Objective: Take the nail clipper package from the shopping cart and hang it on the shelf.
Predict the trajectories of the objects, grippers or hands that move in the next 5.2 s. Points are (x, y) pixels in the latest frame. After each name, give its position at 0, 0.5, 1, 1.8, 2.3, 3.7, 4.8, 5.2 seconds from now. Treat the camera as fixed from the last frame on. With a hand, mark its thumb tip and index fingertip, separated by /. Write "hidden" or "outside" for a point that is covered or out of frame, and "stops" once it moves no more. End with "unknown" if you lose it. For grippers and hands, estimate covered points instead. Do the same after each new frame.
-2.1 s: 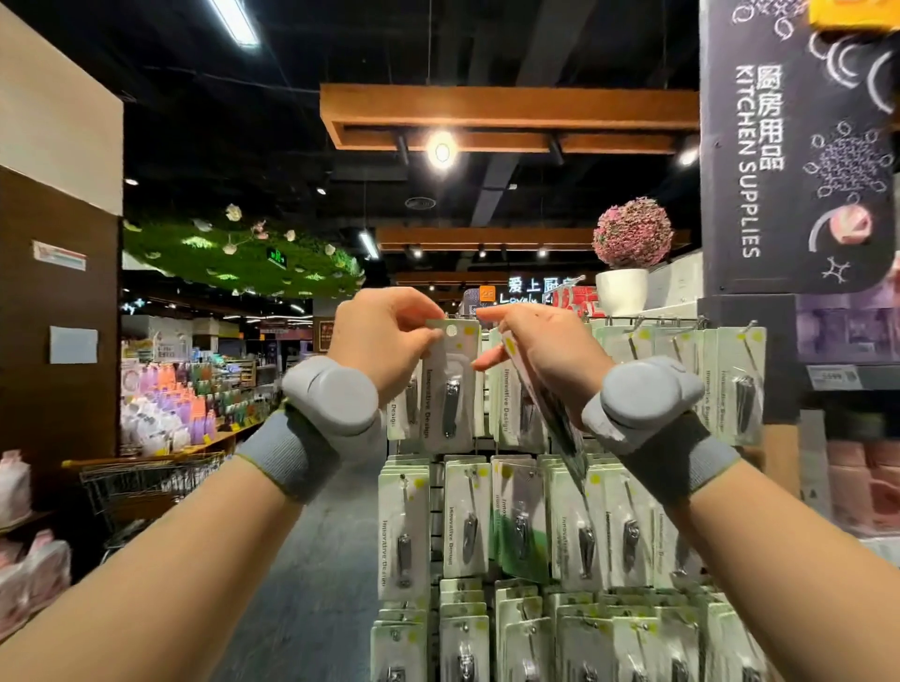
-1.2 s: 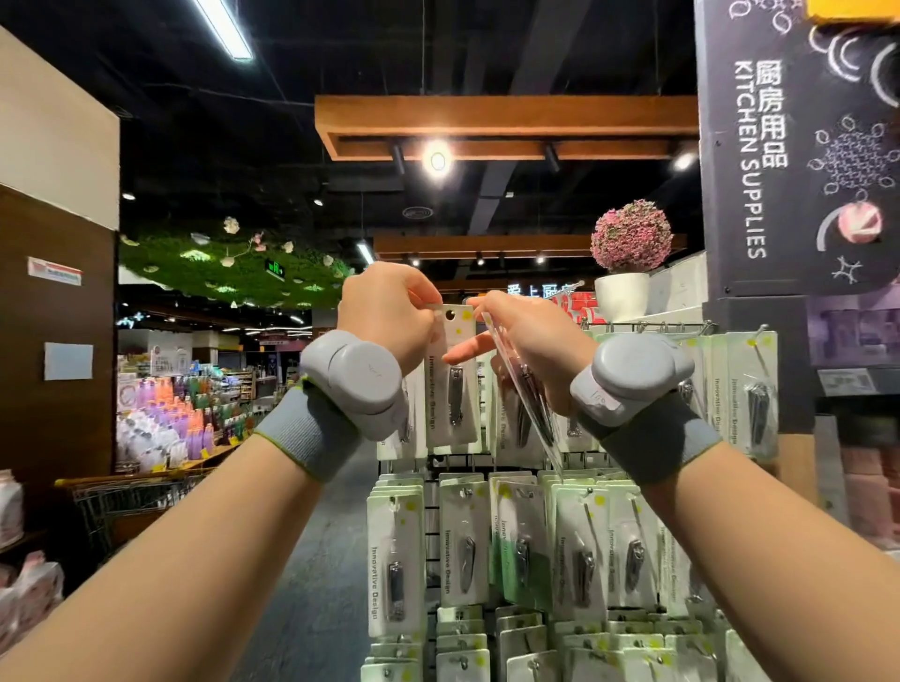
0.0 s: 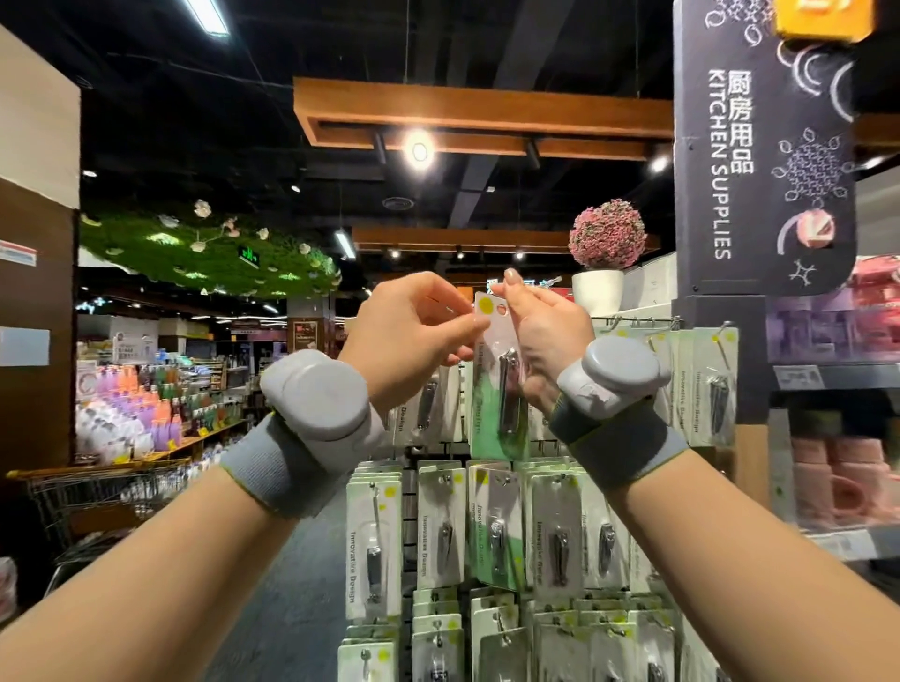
green and white nail clipper package: (499, 377) (478, 392) (561, 430) (616, 496) (495, 577) (490, 530) (657, 509) (733, 512)
left hand: (485, 315)/(473, 317) (462, 338)/(457, 328) (550, 371)/(543, 351) (600, 421)/(604, 416) (492, 511)/(492, 505) (478, 476)/(486, 466) (638, 450)/(646, 442) (728, 458)/(730, 454)
right hand: (495, 269)/(483, 291) (494, 300)/(491, 322) (577, 356)/(584, 359) (621, 430)/(637, 426) (526, 500)/(525, 502) (502, 469)/(512, 478) (687, 465)/(678, 451) (751, 474)/(767, 471)

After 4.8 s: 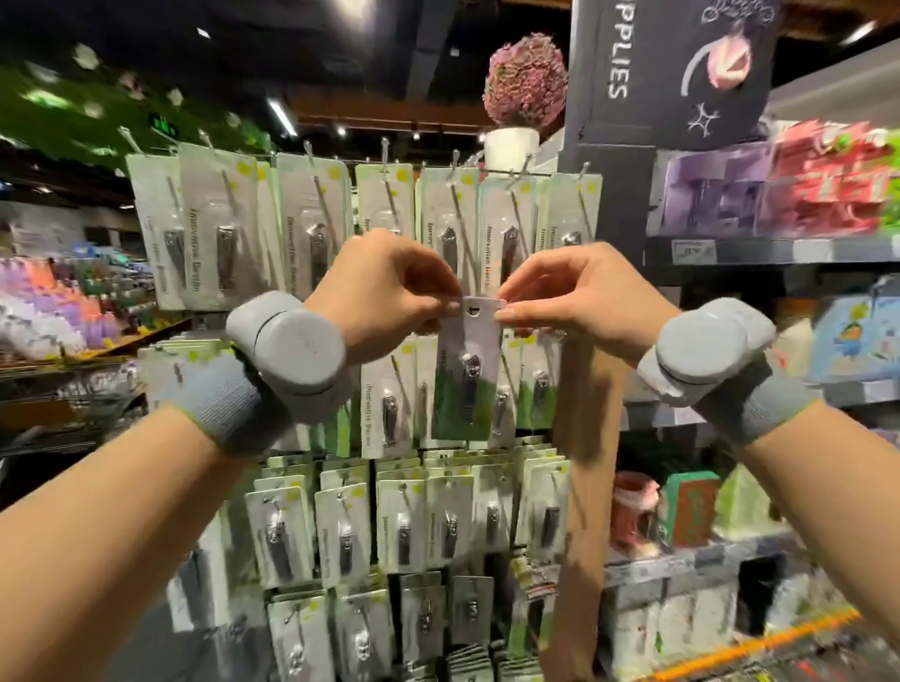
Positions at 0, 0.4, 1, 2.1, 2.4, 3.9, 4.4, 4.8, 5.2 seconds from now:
green and white nail clipper package: (467, 368) (558, 374) (540, 381) stops
left hand: (453, 308)/(463, 299) (564, 320)/(567, 317) (531, 321)/(543, 325) (898, 673)/(884, 666) outside outside outside outside outside
right hand: (500, 322)/(498, 309) (585, 336)/(597, 332) (555, 334)/(555, 329) outside outside outside outside unknown

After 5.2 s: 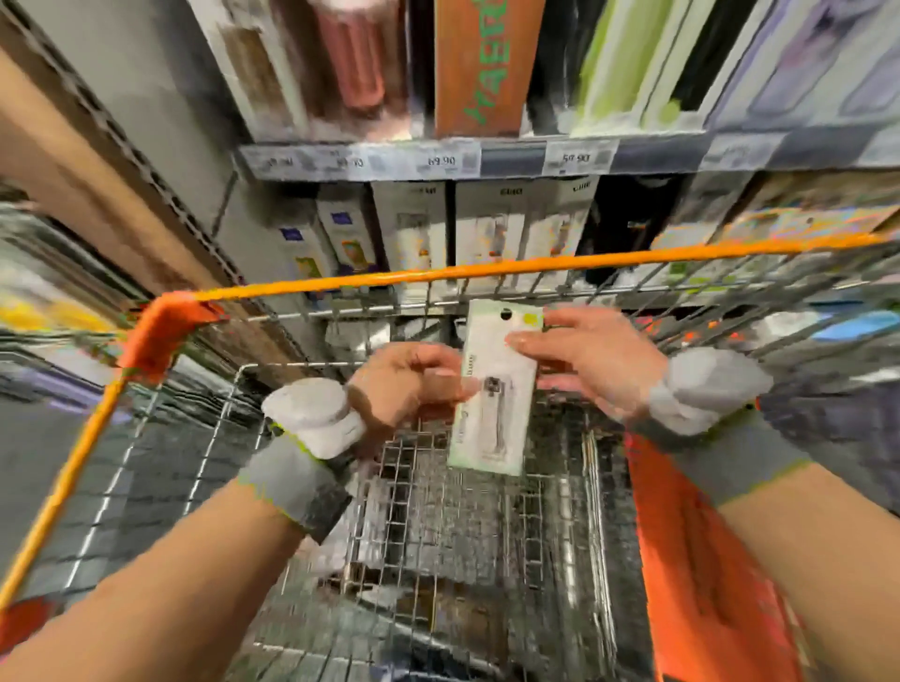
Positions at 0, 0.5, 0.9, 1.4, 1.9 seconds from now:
white nail clipper package with pale green edge: (495, 388) outside hidden hidden outside

